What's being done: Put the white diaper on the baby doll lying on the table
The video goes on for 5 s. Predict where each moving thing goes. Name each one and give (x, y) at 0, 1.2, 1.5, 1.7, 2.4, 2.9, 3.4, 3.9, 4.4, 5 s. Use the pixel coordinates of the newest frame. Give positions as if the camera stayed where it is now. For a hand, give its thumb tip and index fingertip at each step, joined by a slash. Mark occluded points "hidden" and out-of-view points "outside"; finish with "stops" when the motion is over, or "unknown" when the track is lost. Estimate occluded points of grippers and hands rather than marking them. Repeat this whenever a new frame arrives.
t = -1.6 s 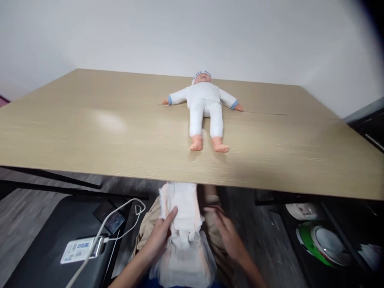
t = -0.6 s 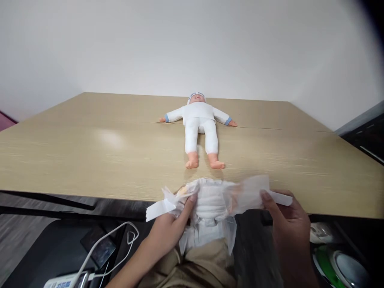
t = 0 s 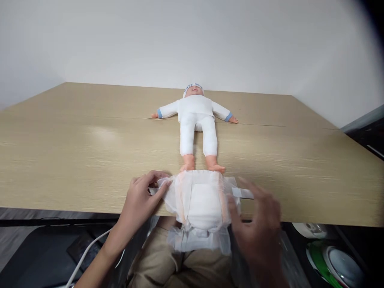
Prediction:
white diaper: (202, 210) (200, 212) (206, 215) (208, 201) (194, 144) stops
baby doll in white outfit: (196, 118) (196, 120) (196, 115) (194, 107) (191, 104) (191, 112) (190, 117) (189, 115) stops
left hand: (169, 181)/(167, 179) (198, 162)/(212, 159) (211, 145)/(224, 137) (217, 121)/(223, 105) (208, 89)/(209, 82) (210, 120)/(213, 106) (175, 150)/(184, 139) (165, 153)/(180, 146) (162, 155)/(180, 148) (161, 153)/(180, 147)
right hand: (229, 197)/(240, 180) (190, 211)/(187, 182) (192, 193)/(187, 171) (190, 172)/(186, 154) (180, 124)/(181, 117) (204, 131)/(211, 124) (222, 143)/(211, 137) (222, 150)/(209, 150) (220, 150)/(208, 150) (223, 147)/(211, 149)

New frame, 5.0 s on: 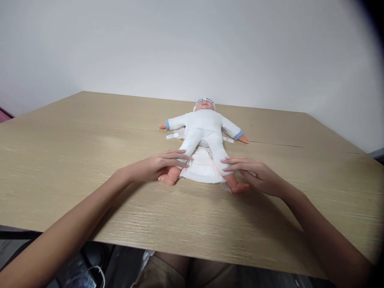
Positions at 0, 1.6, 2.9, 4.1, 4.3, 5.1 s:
white diaper: (202, 160) (203, 141) (205, 155) (207, 152) (204, 152) (201, 154)
left hand: (169, 171)/(191, 167) (194, 121)/(190, 129) (227, 150)/(222, 138) (203, 141)/(202, 123) (179, 144)/(172, 124) (177, 136)/(165, 147)
right hand: (238, 169)/(225, 170) (216, 124)/(211, 129) (235, 147)/(242, 158) (224, 155)/(218, 139) (224, 155)/(219, 140) (191, 139)/(202, 139)

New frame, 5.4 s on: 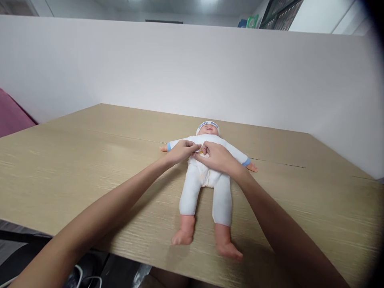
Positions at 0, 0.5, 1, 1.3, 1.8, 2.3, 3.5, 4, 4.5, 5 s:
left hand: (203, 145)/(190, 154) (198, 148)/(193, 149) (198, 164)/(199, 164) (201, 195)/(197, 196) (203, 185)/(193, 186) (199, 182)/(201, 180) (200, 176)/(193, 167) (200, 177)/(201, 176) (198, 173)/(196, 172) (197, 171)/(196, 169)
right hand: (194, 153)/(206, 155) (203, 147)/(212, 153) (208, 167)/(214, 170) (216, 193)/(218, 195) (210, 191)/(212, 187) (210, 191)/(211, 183) (217, 179)/(224, 177) (215, 180)/(218, 184) (218, 181)/(219, 182) (221, 180)/(220, 179)

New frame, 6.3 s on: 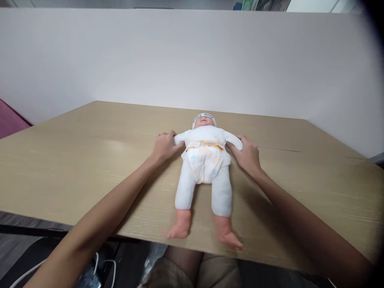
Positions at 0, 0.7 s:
baby doll in white outfit: (205, 159) outside
left hand: (184, 142)/(177, 139) outside
right hand: (229, 143)/(233, 138) outside

